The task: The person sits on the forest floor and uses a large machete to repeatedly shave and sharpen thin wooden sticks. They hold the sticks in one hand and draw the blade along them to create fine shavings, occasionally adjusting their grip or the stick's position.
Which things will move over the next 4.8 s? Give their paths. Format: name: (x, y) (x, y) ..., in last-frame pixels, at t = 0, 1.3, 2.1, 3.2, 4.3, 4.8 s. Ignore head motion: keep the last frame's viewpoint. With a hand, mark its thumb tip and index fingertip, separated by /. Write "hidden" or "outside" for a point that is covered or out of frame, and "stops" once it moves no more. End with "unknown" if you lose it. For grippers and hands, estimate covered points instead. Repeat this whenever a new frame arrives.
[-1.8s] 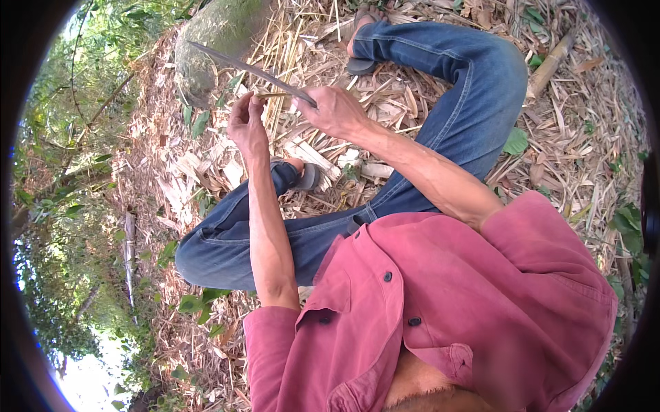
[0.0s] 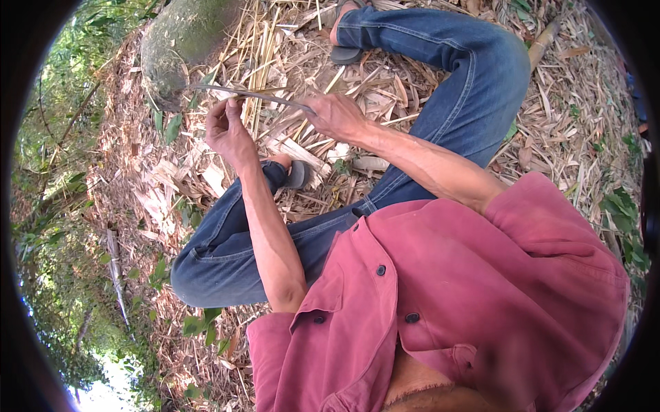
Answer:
machete with orange handle: (280, 101) (319, 92) (275, 111) (311, 106) (334, 96) (282, 119)
thin bamboo stick: (253, 95) (249, 93) (254, 105) (247, 107) (248, 111) (241, 115)
left hand: (230, 101)/(231, 102) (210, 107)/(211, 102) (218, 124)/(218, 119) (208, 123)/(211, 122) (204, 125)/(204, 129) (216, 122)/(223, 125)
right hand: (310, 111)/(314, 112) (346, 101)/(345, 99) (295, 121)/(297, 119) (339, 117)/(339, 118) (355, 102)/(355, 101) (299, 125)/(304, 125)

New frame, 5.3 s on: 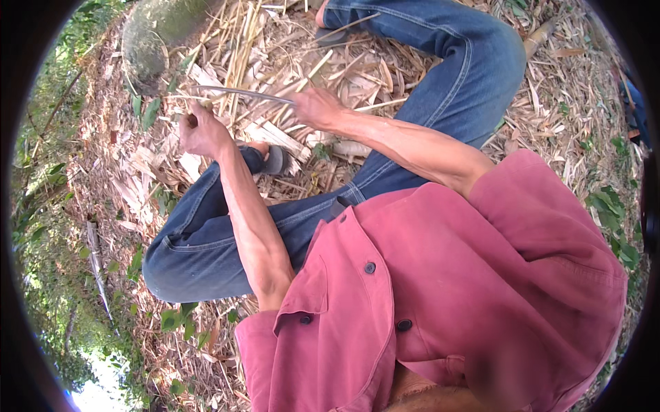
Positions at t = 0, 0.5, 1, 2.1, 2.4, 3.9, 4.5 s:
machete with orange handle: (270, 98) (299, 90) (312, 63) (297, 91) (300, 82) (274, 92) (309, 84)
thin bamboo stick: (219, 97) (220, 96) (226, 93) (227, 95) (229, 90) stops
left hand: (193, 104)/(205, 115) (188, 98)/(198, 108) (191, 104)/(191, 106) (196, 105)/(195, 102) (196, 102)/(195, 96) (206, 97)/(204, 91) (207, 96)/(203, 92)
right hand: (301, 109)/(302, 110) (329, 95)/(331, 94) (324, 79)/(330, 77) (323, 97)/(323, 96) (322, 94)/(325, 94) (304, 103)/(302, 105) (331, 92)/(333, 89)

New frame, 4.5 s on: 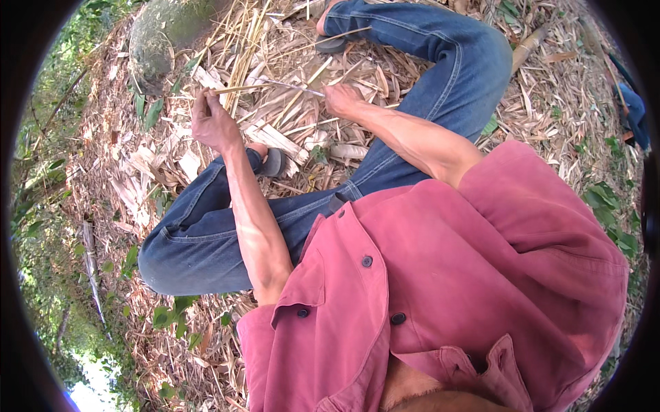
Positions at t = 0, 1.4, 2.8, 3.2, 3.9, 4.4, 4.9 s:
machete with orange handle: (309, 91) (316, 94) (311, 93) (297, 96) (326, 94) (308, 89) (257, 39)
thin bamboo stick: (235, 89) (232, 98) (197, 104) (212, 108) (249, 114) (212, 110) (180, 87)
left hand: (213, 95)/(208, 91) (198, 103)/(195, 101) (126, 147)/(126, 142) (136, 138)/(117, 140) (214, 123)/(211, 129) (194, 111)/(191, 108) (187, 107)/(197, 92)
right hand: (330, 99)/(332, 96) (337, 102)/(337, 100) (288, 59)/(284, 53) (271, 92)/(270, 85) (323, 58)/(325, 54) (339, 99)/(339, 92) (292, 59)/(289, 46)

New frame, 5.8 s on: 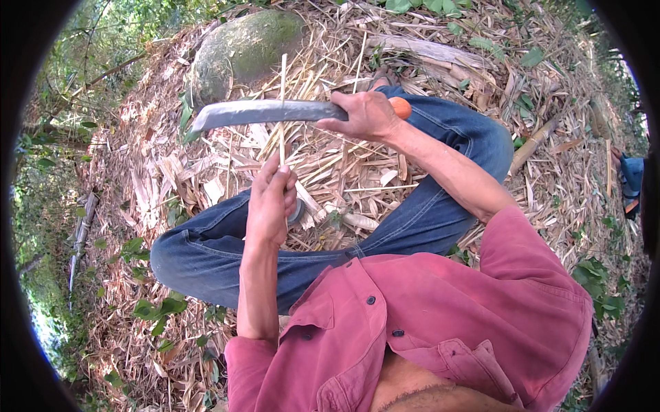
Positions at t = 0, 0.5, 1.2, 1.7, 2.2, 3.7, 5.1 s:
machete with orange handle: (299, 110) (305, 93) (319, 70) (302, 145) (307, 106) (296, 103) (313, 120)
thin bamboo stick: (283, 129) (278, 167) (284, 160) (277, 177) (275, 195) (234, 140) (307, 97)
left hand: (288, 166)/(293, 155) (282, 187)/(295, 177) (288, 215)/(297, 199) (279, 200)/(285, 177) (275, 217)/(283, 194) (266, 139)/(264, 134) (302, 143)/(312, 154)
right hand: (319, 127)/(343, 110) (330, 112)/(354, 103) (334, 88)/(361, 86) (323, 159)/(342, 130) (326, 119)/(346, 100) (316, 150)/(313, 154) (348, 120)/(355, 107)

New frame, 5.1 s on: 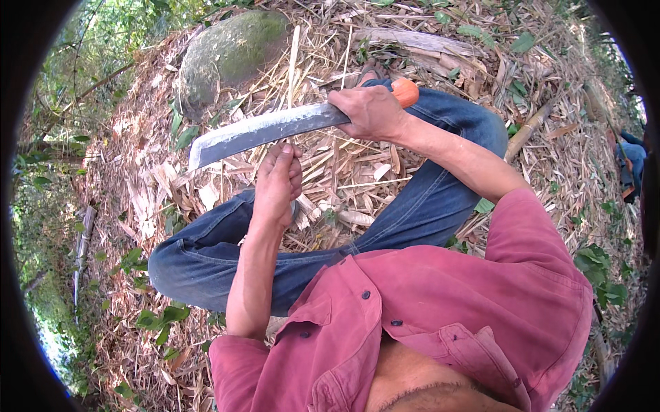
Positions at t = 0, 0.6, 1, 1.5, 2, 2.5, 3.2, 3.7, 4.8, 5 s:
machete with orange handle: (299, 121) (365, 11) (292, 108) (281, 103) (294, 143) (314, 53) (299, 139) (331, 40) (317, 70) (301, 166)
thin bamboo stick: (291, 98) (272, 161) (281, 155) (274, 165) (271, 138) (273, 166) (275, 139) (275, 163) (267, 155) (272, 155)
left hand: (289, 145)/(300, 155) (280, 209)/(292, 220) (286, 188)/(298, 194) (280, 199)/(293, 209) (280, 190)/(290, 200) (286, 218)/(298, 227) (283, 204)/(290, 213) (280, 227)/(285, 233) (275, 215)/(286, 214) (278, 210)/(292, 205)
right hand: (334, 117)/(341, 104) (381, 34)/(386, 35) (333, 103)/(335, 96) (326, 85)/(328, 79) (333, 126)/(333, 118) (343, 70)/(350, 65) (339, 122)/(343, 114) (362, 60)/(367, 56) (361, 81)/(364, 76) (341, 146)/(342, 137)

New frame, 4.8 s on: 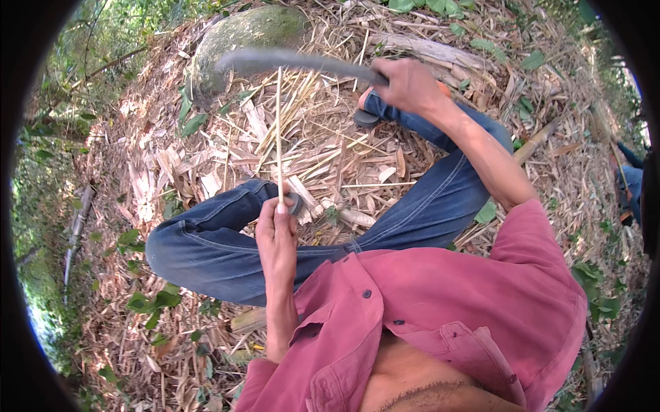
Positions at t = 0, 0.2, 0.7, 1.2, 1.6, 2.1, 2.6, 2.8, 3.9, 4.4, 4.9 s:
machete with orange handle: (335, 67) (311, 159) (339, 59) (344, 72) (312, 130) (315, 126) (367, 98) (378, 89) (345, 92) (356, 97) (356, 98)
thin bamboo stick: (279, 144) (285, 145) (288, 168) (293, 174) (305, 196) (301, 179) (155, 162) (128, 113) hidden hidden hidden
left hand: (281, 205)/(292, 205) (285, 200)/(299, 196) (290, 223)/(306, 219) (287, 236)/(304, 235) (297, 199)/(314, 189) (297, 222)/(315, 216) (168, 166)/(174, 154) (147, 112)/(155, 105) (217, 114)/(216, 108) (247, 112)/(246, 111) (250, 106)/(249, 100)
right hand: (377, 82)/(380, 78) (352, 143)/(354, 134) (370, 78)/(374, 76) (370, 91)/(374, 86) (355, 125)/(355, 116) (355, 126)/(357, 121) (359, 116)/(359, 127) (370, 115)/(366, 127) (348, 126)/(352, 137) (354, 125)/(355, 137) (354, 128)/(356, 141)

